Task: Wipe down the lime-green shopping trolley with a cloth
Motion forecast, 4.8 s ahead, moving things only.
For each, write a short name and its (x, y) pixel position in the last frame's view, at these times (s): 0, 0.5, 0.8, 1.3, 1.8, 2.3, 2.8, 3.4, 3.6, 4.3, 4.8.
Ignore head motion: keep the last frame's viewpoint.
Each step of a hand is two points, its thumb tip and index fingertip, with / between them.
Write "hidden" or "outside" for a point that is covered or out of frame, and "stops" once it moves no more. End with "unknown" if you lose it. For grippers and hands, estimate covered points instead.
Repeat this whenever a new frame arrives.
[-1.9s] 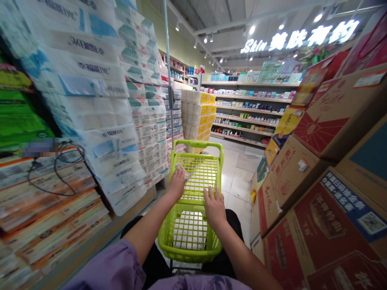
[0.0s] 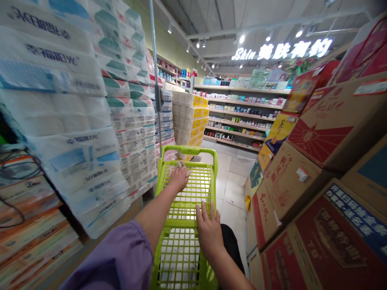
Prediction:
small whitish cleaning cloth: (180, 167) (182, 173) (179, 180) (172, 182) (174, 184) (171, 186) (175, 173) (167, 165) (174, 168) (170, 171) (166, 171)
left hand: (187, 177)/(188, 170) (184, 187)/(188, 178) (181, 193)/(186, 185) (179, 194)/(182, 187) (181, 192)/(181, 190) (176, 191)/(176, 187) (182, 186)/(185, 178) (173, 175)/(173, 165) (181, 177)/(184, 170) (174, 182)/(179, 173) (165, 184)/(171, 172)
right hand: (202, 223)/(196, 207) (202, 222)/(196, 207) (203, 223)/(196, 206) (199, 225)/(197, 206) (203, 206)/(196, 189) (201, 205)/(190, 186) (200, 207)/(190, 188) (198, 200)/(185, 183) (196, 200)/(184, 183) (193, 201)/(182, 184) (193, 201)/(181, 183)

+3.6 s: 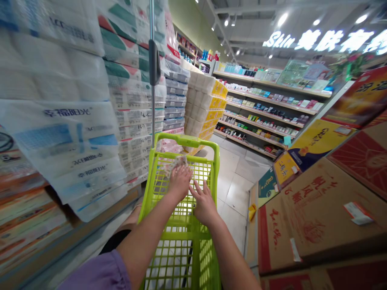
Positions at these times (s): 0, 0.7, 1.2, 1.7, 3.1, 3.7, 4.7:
small whitish cleaning cloth: (180, 164) (175, 168) (170, 167) (195, 165) (175, 200) (191, 161) (186, 168)
left hand: (186, 178)/(191, 169) (178, 182)/(185, 172) (167, 183)/(175, 169) (192, 178)/(200, 169) (168, 220)/(179, 206) (186, 178)/(199, 164) (180, 183)/(190, 176)

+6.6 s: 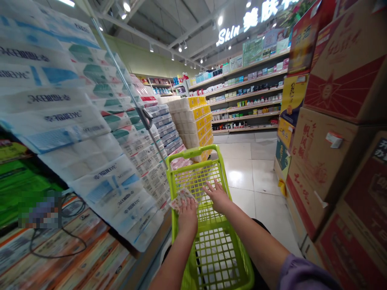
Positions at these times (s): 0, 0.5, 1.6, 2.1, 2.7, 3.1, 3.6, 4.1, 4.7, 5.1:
small whitish cleaning cloth: (183, 199) (197, 199) (203, 186) (202, 189) (203, 193) (196, 169) (185, 180) (198, 178) (203, 179) (199, 185)
left hand: (190, 212)/(193, 199) (209, 237)/(206, 202) (199, 229)/(192, 199) (205, 231)/(195, 200) (203, 231)/(197, 202) (205, 231)/(199, 202) (207, 230)/(202, 202) (206, 230)/(203, 203) stops
right hand: (220, 204)/(202, 187) (215, 205)/(203, 187) (208, 196)/(200, 186) (207, 198)/(202, 189) (207, 205)/(197, 195) (198, 178)/(191, 170) (195, 186)/(183, 183) (208, 188)/(196, 181) (208, 189)/(202, 180) (205, 195)/(198, 187)

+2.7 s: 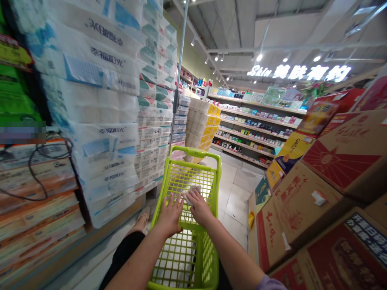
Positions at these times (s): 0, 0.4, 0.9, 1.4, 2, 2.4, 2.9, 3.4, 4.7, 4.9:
small whitish cleaning cloth: (193, 193) (196, 169) (179, 175) (193, 178) (198, 182) (192, 185) (198, 183) (196, 185) (198, 194) (195, 196)
left hand: (180, 230)/(184, 200) (181, 230)/(185, 200) (183, 230)/(188, 202) (183, 230)/(189, 203) (181, 229)/(188, 204) (180, 228)/(187, 204) (181, 227)/(187, 203) (180, 227)/(187, 203) (182, 230)/(186, 204) (184, 218)/(185, 205)
right hand: (193, 207)/(187, 193) (195, 178)/(191, 168) (187, 184)/(176, 176) (198, 191)/(188, 180) (198, 193)/(196, 181) (193, 196)/(189, 186) (198, 194)/(194, 184) (196, 197)/(191, 185) (198, 211)/(193, 193) (197, 213)/(189, 196)

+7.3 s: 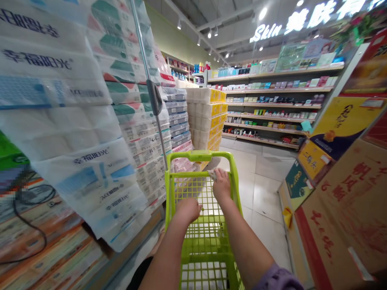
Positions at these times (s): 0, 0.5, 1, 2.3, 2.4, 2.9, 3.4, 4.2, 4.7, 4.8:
small whitish cleaning cloth: (215, 174) (211, 172) (197, 177) (207, 171) (206, 171) (204, 171) (206, 170) (219, 164) (210, 167) (212, 167)
left hand: (201, 204)/(196, 208) (186, 181)/(181, 172) (186, 188)/(181, 176) (189, 186)/(184, 175) (189, 186)/(184, 175) (189, 187)/(185, 175) (189, 187)/(184, 174) (188, 187)/(184, 175) (189, 188)/(187, 175) unknown
right hand: (217, 180)/(214, 170) (211, 183)/(207, 171) (201, 190)/(194, 178) (207, 184)/(202, 171) (207, 184)/(202, 170) (206, 184)/(201, 170) (209, 183)/(204, 169) (213, 177)/(209, 166) (208, 182)/(203, 168) (209, 182)/(206, 168)

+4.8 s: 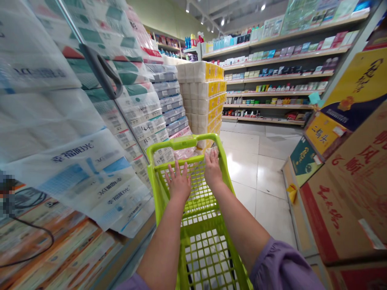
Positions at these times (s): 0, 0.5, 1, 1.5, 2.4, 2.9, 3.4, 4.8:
small whitish cleaning cloth: (212, 152) (200, 156) (199, 158) (188, 164) (157, 164) (176, 159) (176, 161) (164, 162)
right hand: (210, 168)/(205, 154) (200, 171)/(193, 157) (199, 170)/(195, 156) (189, 172)/(181, 174) (201, 169)/(202, 156) stops

